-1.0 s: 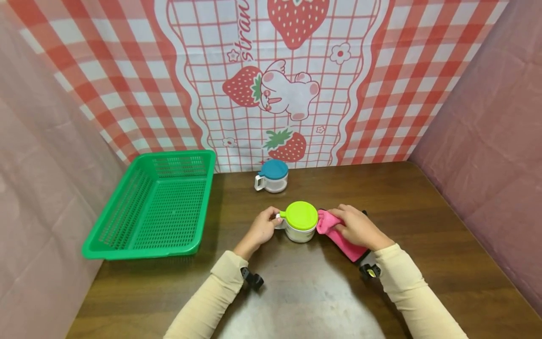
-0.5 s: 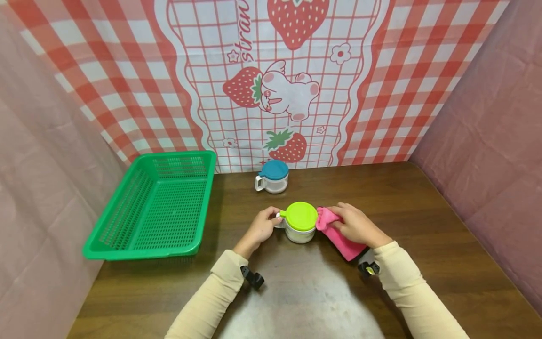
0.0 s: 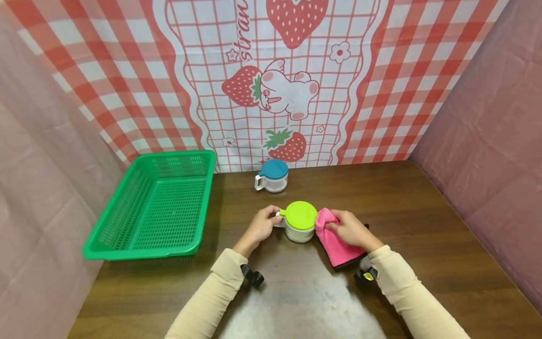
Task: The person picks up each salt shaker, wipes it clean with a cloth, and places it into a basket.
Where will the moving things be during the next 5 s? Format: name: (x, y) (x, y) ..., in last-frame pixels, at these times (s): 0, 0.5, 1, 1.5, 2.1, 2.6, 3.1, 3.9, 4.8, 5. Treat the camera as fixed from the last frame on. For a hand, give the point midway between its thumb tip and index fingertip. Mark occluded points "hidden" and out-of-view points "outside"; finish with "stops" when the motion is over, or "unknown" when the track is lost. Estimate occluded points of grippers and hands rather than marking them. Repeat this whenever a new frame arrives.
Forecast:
pink cloth: (337, 241) (337, 238) (338, 236) (338, 236) (338, 236) (338, 228) (331, 212) (315, 198) (332, 212) (333, 213)
right hand: (329, 222) (327, 218) (328, 218) (328, 217) (329, 218) (326, 212) (318, 203) (304, 198) (317, 202) (317, 203)

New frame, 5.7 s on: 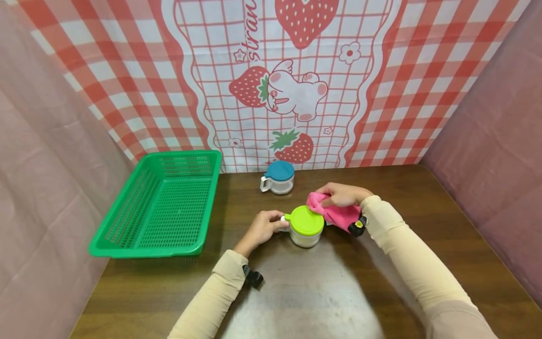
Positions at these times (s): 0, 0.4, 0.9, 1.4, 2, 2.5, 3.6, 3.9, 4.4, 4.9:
pink cloth: (334, 212) (327, 206) (308, 203) (298, 203) (299, 204) (312, 203) (336, 219) (340, 224) (343, 232) (344, 238)
right hand: (319, 205) (314, 203) (302, 204) (295, 206) (299, 207) (309, 206) (325, 210) (327, 211) (332, 213) (334, 216)

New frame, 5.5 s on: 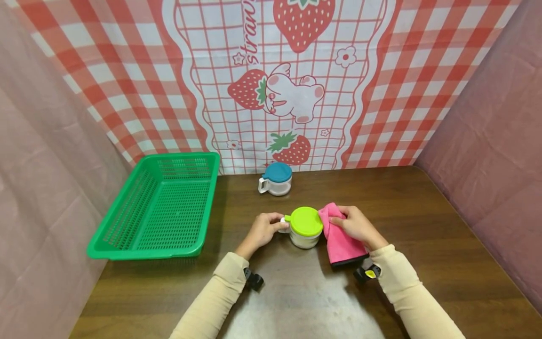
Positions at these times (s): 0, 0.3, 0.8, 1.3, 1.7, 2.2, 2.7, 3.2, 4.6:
pink cloth: (340, 238) (340, 238) (340, 237) (340, 237) (341, 238) (340, 242) (341, 251) (341, 258) (341, 240)
right hand: (332, 217) (332, 215) (332, 215) (332, 215) (331, 216) (332, 222) (334, 230) (334, 234) (333, 218)

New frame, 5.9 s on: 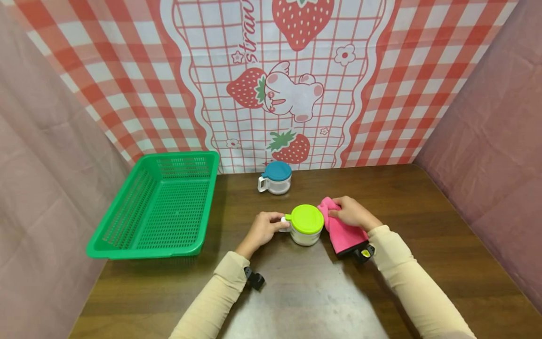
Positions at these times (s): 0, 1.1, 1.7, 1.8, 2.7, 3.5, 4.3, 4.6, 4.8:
salt shaker with lime green lid: (307, 224) (306, 226) (307, 226) (306, 225) (306, 223) (304, 222) (300, 217) (300, 215) (299, 212)
pink cloth: (342, 230) (351, 237) (358, 242) (358, 243) (362, 248) stops
left hand: (293, 221) (293, 222) (294, 221) (294, 221) (294, 221) (292, 218) (288, 214) (286, 212) (284, 210)
right hand: (332, 210) (343, 213) (352, 221) (353, 222) (355, 225) stops

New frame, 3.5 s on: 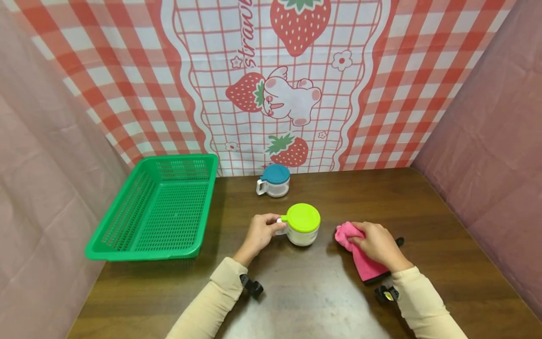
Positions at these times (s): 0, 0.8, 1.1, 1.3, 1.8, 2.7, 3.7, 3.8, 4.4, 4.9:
salt shaker with lime green lid: (302, 224) (298, 219) (297, 217) (297, 214) (288, 209) (271, 198) (235, 183) (231, 182) (213, 176) (205, 167)
left hand: (290, 221) (286, 217) (284, 215) (282, 213) (274, 207) (256, 197) (221, 183) (217, 182) (198, 177) (191, 168)

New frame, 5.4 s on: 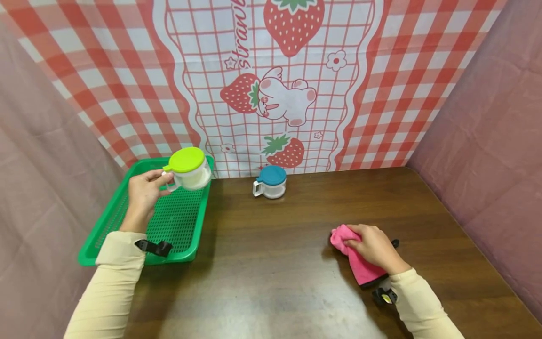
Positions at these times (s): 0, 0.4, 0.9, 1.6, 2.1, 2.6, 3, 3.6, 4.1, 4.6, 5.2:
salt shaker with lime green lid: (190, 168) (184, 168) (175, 167) (168, 170) (165, 170) (162, 172) (161, 173) (161, 177) (160, 182) (160, 184) (158, 186)
left hand: (177, 170) (171, 171) (166, 171) (159, 174) (158, 175) (155, 177) (156, 178) (155, 181) (154, 185) (154, 187) (153, 191)

